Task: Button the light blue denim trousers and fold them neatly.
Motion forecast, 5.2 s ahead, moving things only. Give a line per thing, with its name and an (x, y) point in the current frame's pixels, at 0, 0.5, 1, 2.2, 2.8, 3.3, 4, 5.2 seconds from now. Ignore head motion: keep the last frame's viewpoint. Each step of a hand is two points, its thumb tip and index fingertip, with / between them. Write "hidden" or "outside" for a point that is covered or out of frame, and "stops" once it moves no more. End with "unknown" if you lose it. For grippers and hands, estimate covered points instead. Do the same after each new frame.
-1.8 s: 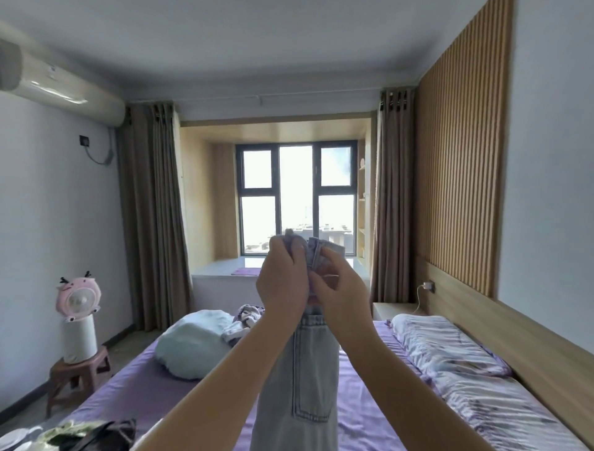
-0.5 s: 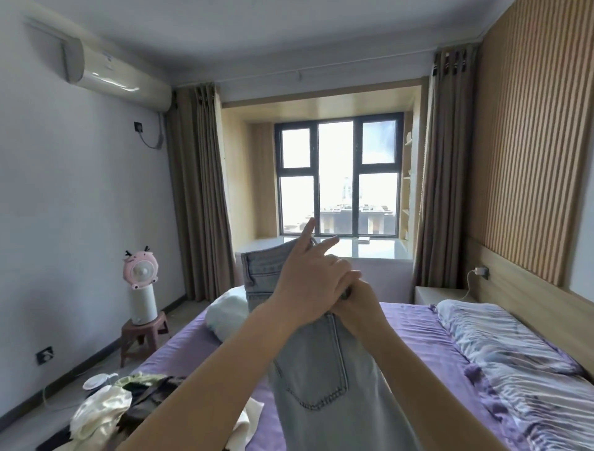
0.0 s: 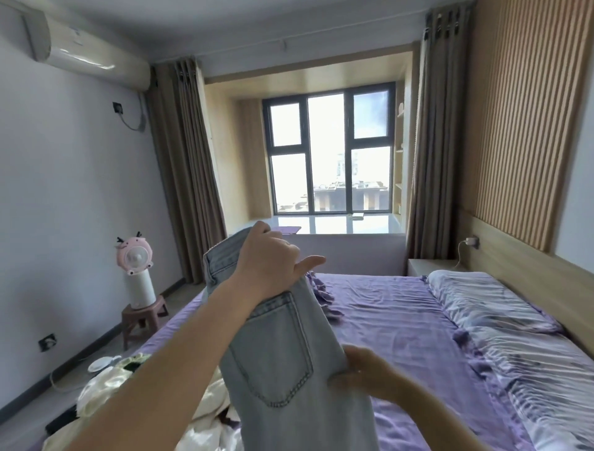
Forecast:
light blue denim trousers: (302, 395) (334, 397) outside outside outside outside outside outside
left hand: (325, 258)/(280, 270) (290, 309)/(250, 279) (294, 397)/(261, 370) outside outside outside outside outside
right hand: (330, 381)/(330, 366) (345, 349)/(374, 339) (377, 445)/(395, 441) outside outside outside outside outside

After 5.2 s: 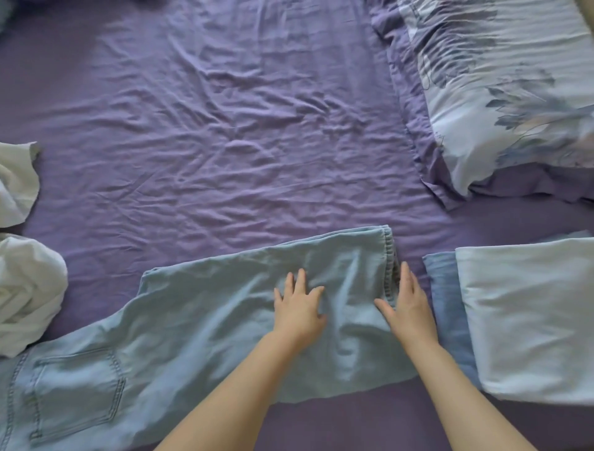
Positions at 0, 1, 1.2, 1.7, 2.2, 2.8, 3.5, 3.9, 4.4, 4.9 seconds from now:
light blue denim trousers: (218, 335) (206, 334) (211, 332) (178, 322) (199, 344) (210, 333) (204, 319) (192, 335) (203, 352) (241, 322)
left hand: (323, 310)/(322, 283) (371, 303)/(360, 294) (353, 298)/(345, 295) (236, 279)/(244, 283) (315, 337)/(328, 329) (340, 373)/(343, 365) (327, 308)/(338, 262) (253, 299)/(226, 276) (332, 279)/(348, 281) (340, 271)/(340, 237)
right hand: (376, 299)/(403, 264) (385, 319)/(384, 303) (334, 327)/(324, 317) (393, 339)/(410, 310) (426, 323)/(427, 305) (376, 353)/(363, 325) (337, 272)/(342, 240) (321, 302)/(327, 267) (333, 348)/(359, 312) (425, 364)/(431, 341)

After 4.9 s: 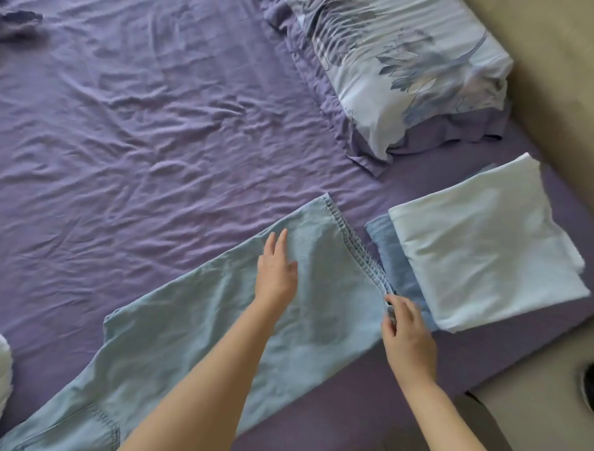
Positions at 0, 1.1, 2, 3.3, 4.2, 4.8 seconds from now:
light blue denim trousers: (200, 339) (185, 348) (198, 342) outside (230, 329) (245, 319)
left hand: (290, 261)/(281, 229) (261, 290)/(242, 265) (97, 313)/(100, 314) outside (174, 382)/(163, 342) (209, 361)/(185, 327)
right hand: (386, 323)/(385, 300) (341, 354)/(339, 306) (137, 366)/(125, 325) outside (214, 370)/(209, 333) (224, 357)/(214, 310)

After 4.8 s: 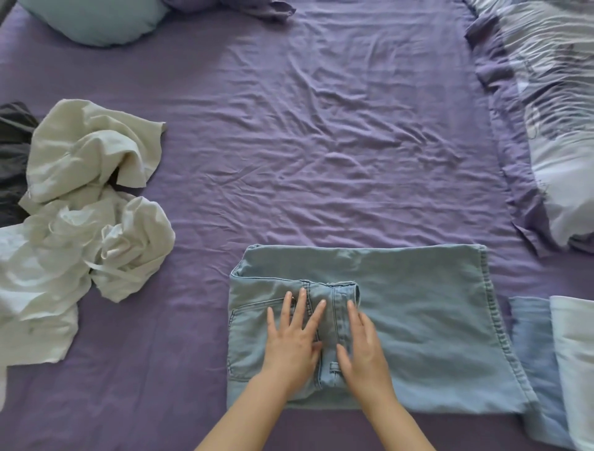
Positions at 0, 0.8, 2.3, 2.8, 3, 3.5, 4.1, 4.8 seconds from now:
light blue denim trousers: (376, 321) (369, 333) (430, 326) (443, 358) (493, 378) outside outside outside
left hand: (319, 338)/(321, 298) (240, 305)/(267, 309) (411, 328)/(364, 286) (389, 329)/(388, 329) (428, 353)/(430, 345) outside outside outside
right hand: (339, 343)/(352, 297) (255, 349)/(270, 306) (480, 317)/(505, 306) (503, 349)/(503, 351) (586, 381)/(577, 377) outside outside outside

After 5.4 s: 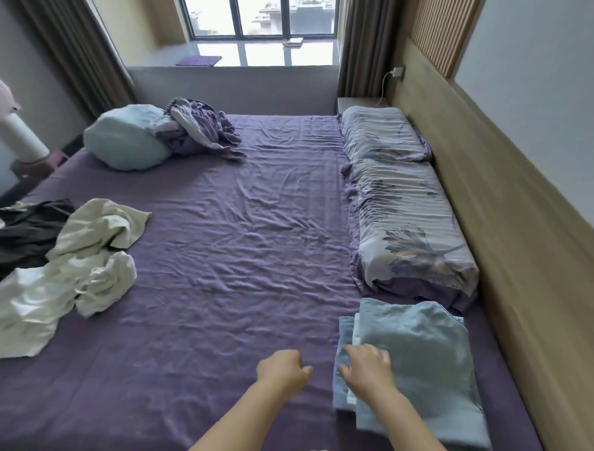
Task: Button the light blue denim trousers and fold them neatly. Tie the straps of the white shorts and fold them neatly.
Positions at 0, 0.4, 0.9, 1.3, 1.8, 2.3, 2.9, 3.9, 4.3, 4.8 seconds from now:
white shorts with straps: (32, 302) (32, 302) (32, 302) (32, 302) (32, 302) (32, 302) (42, 300) (5, 279) (57, 281) (119, 285)
left hand: (309, 364)/(298, 366) (164, 403)/(159, 404) outside outside outside outside outside outside outside outside
right hand: (338, 360)/(341, 344) (214, 379)/(230, 354) (49, 430)/(78, 398) outside/(15, 360) (8, 339)/(19, 315) outside outside outside outside outside/(24, 182)

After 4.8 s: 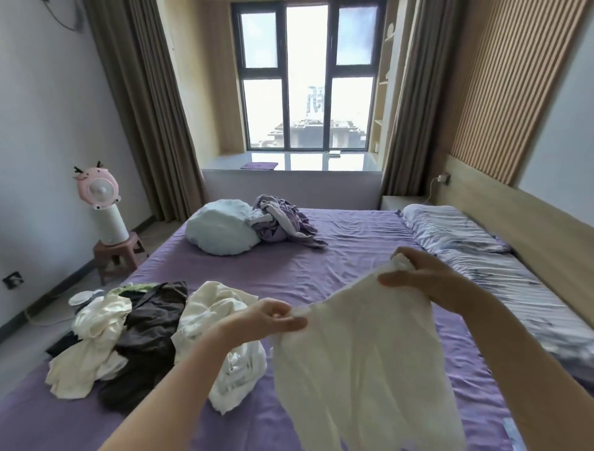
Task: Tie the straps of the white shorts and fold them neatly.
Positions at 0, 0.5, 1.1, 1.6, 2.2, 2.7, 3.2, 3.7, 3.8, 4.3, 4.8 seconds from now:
white shorts with straps: (367, 367) (363, 372) (352, 408) (363, 394) (386, 391) (393, 409) outside (359, 440) (358, 434) (360, 428) (348, 434)
left hand: (308, 318)/(284, 327) (290, 356)/(285, 346) (277, 375)/(291, 341) (303, 329)/(305, 333) (335, 315)/(331, 311) (347, 354)/(339, 349) (318, 370)/(314, 373) (315, 361)/(314, 359) (313, 355)/(313, 353) (312, 348)/(310, 341) (386, 409)/(385, 411)
right hand: (379, 278)/(392, 271) (404, 288)/(401, 280) (440, 315)/(445, 311) (445, 342)/(445, 309) (487, 341)/(485, 335) (493, 345)/(480, 332) (435, 376)/(430, 367) (401, 372)/(400, 369) (396, 365)/(395, 363) (383, 358)/(388, 352) outside/(407, 436)

